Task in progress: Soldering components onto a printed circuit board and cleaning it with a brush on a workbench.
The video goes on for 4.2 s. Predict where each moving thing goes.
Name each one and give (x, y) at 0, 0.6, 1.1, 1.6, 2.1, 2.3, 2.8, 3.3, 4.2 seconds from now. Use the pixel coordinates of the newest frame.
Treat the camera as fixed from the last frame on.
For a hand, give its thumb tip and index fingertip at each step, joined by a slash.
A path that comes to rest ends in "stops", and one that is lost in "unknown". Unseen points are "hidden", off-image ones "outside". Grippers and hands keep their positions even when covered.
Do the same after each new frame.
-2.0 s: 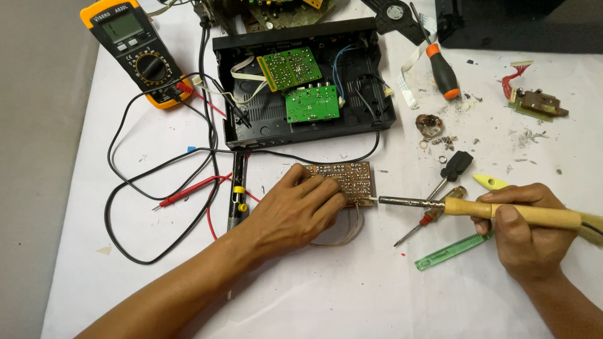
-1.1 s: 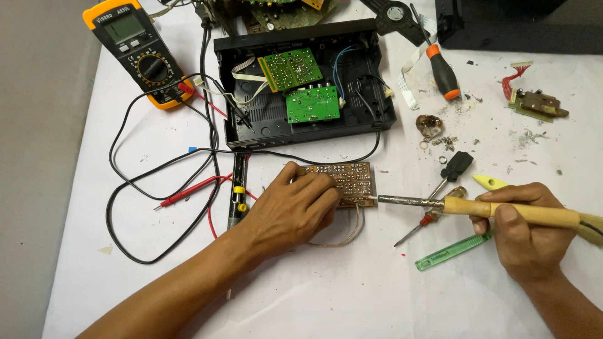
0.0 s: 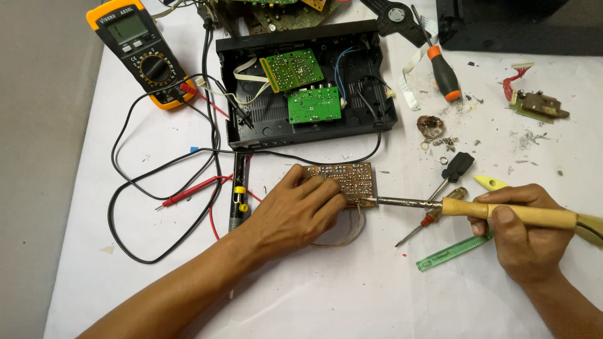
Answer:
left hand: (339, 198)/(334, 203) (340, 197)/(334, 203) (333, 196)/(327, 202) (328, 194)/(321, 204) (331, 198)/(322, 205) (330, 194)/(322, 204) (335, 197)/(331, 200) stops
right hand: (498, 204)/(488, 200) (504, 204)/(493, 200) (503, 202)/(492, 199) (494, 206)/(486, 201) (486, 206)/(481, 201) stops

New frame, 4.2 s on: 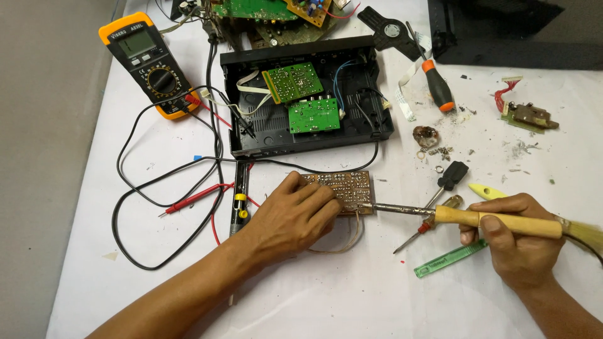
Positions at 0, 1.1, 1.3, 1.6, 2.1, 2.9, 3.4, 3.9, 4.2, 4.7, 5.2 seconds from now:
wooden-handled soldering iron: (463, 218) (457, 217) (457, 217) (456, 218) (456, 218) (457, 218) (467, 215) (473, 208) (475, 206) (475, 203) (480, 200)
left hand: (336, 203)/(328, 211) (330, 200)/(321, 212) (333, 205)/(328, 209) (336, 206)/(330, 209) (336, 206)/(330, 209) (335, 205)/(330, 210) (324, 200)/(324, 207) (320, 201)/(321, 197) (312, 201)/(314, 201) (318, 204)/(318, 191) (319, 211)/(317, 188)
right hand: (483, 214)/(480, 209) (479, 216)/(471, 207) (479, 216)/(472, 209) (479, 216)/(472, 209) (477, 217)/(471, 211) (479, 217)/(473, 210) (491, 214)/(482, 207) (500, 204)/(489, 203) (501, 201)/(492, 201) (503, 199)/(492, 198) (513, 198)/(498, 197)

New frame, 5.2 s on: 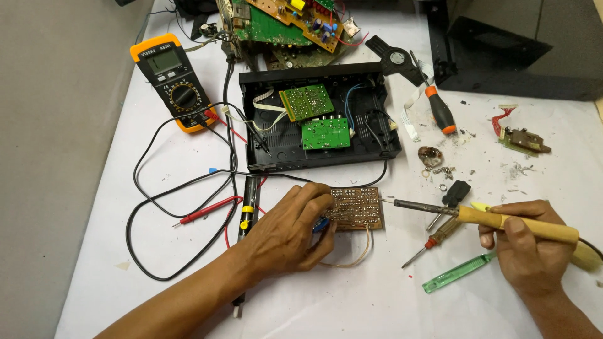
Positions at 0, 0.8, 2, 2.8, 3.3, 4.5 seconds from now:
blue solder wire spool: (320, 225) (322, 220) (322, 189) (309, 194) (297, 201) (299, 204)
left hand: (333, 224)/(333, 202) (329, 225)/(333, 205) (326, 193)/(339, 180) (305, 193)/(320, 176) (314, 203)/(313, 181) (330, 204)/(325, 202)

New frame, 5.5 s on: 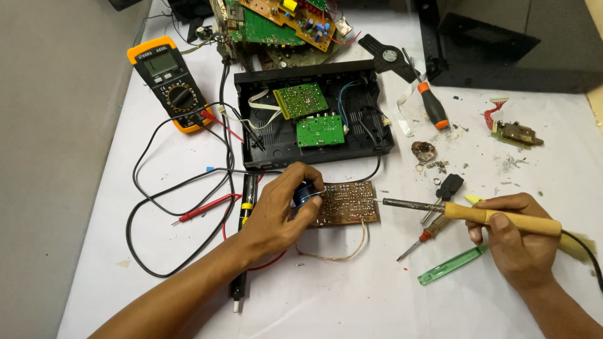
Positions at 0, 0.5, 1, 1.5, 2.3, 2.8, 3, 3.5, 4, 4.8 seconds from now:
wooden-handled soldering iron: (468, 214) (464, 217) (461, 214) (456, 214) (453, 219) stops
blue solder wire spool: (304, 194) (304, 201) (314, 201) (318, 204) (326, 206) stops
left hand: (316, 199)/(320, 191) (326, 194)/(328, 195) (332, 211)/(335, 204) (334, 217)/(331, 213) (334, 214)/(341, 213) (336, 216)/(343, 215) stops
right hand: (497, 213)/(484, 210) (492, 216)/(478, 212) (479, 218)/(477, 209) (473, 216)/(470, 210) (470, 219)/(467, 213) (471, 218)/(468, 214) (470, 219)/(468, 213) stops

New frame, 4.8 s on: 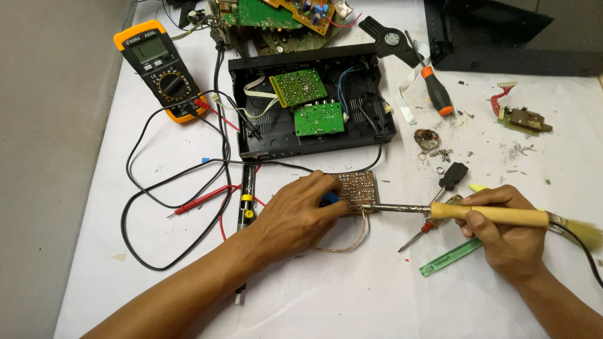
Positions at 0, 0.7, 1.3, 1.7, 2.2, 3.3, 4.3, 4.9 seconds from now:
wooden-handled soldering iron: (454, 212) (455, 212) (465, 205) (465, 203) (472, 186) (451, 179) stops
blue solder wire spool: (329, 199) (330, 201) (317, 202) (301, 195) (301, 190) (308, 204) stops
left hand: (338, 209)/(347, 206) (340, 209)/(345, 207) (340, 202)/(339, 197) (317, 197)/(319, 194) (322, 189)/(325, 182) (325, 202)/(322, 196) stops
right hand: (472, 211)/(470, 205) (473, 212)/(470, 205) (486, 204)/(481, 201) (487, 203)/(482, 198) (502, 181)/(482, 178) (475, 177)/(461, 173) stops

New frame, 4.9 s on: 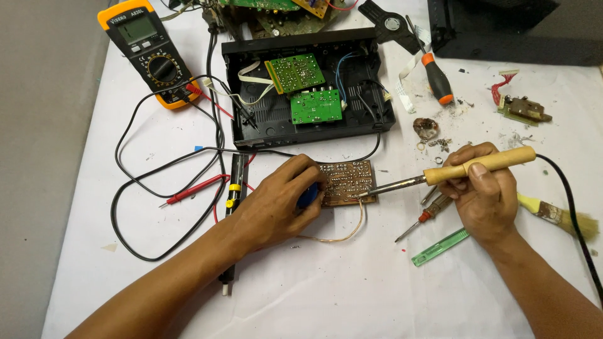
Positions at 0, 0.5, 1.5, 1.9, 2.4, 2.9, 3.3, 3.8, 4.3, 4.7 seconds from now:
blue solder wire spool: (308, 195) (308, 196) (309, 195) (309, 195) (309, 195) (309, 195) (316, 196) (328, 199) stops
left hand: (321, 194)/(323, 187) (320, 195)/(321, 189) (321, 196)/(322, 189) (320, 196)/(323, 190) (321, 196)/(322, 190) (320, 195)/(323, 189) (330, 192)/(326, 188) (335, 193)/(335, 190) stops

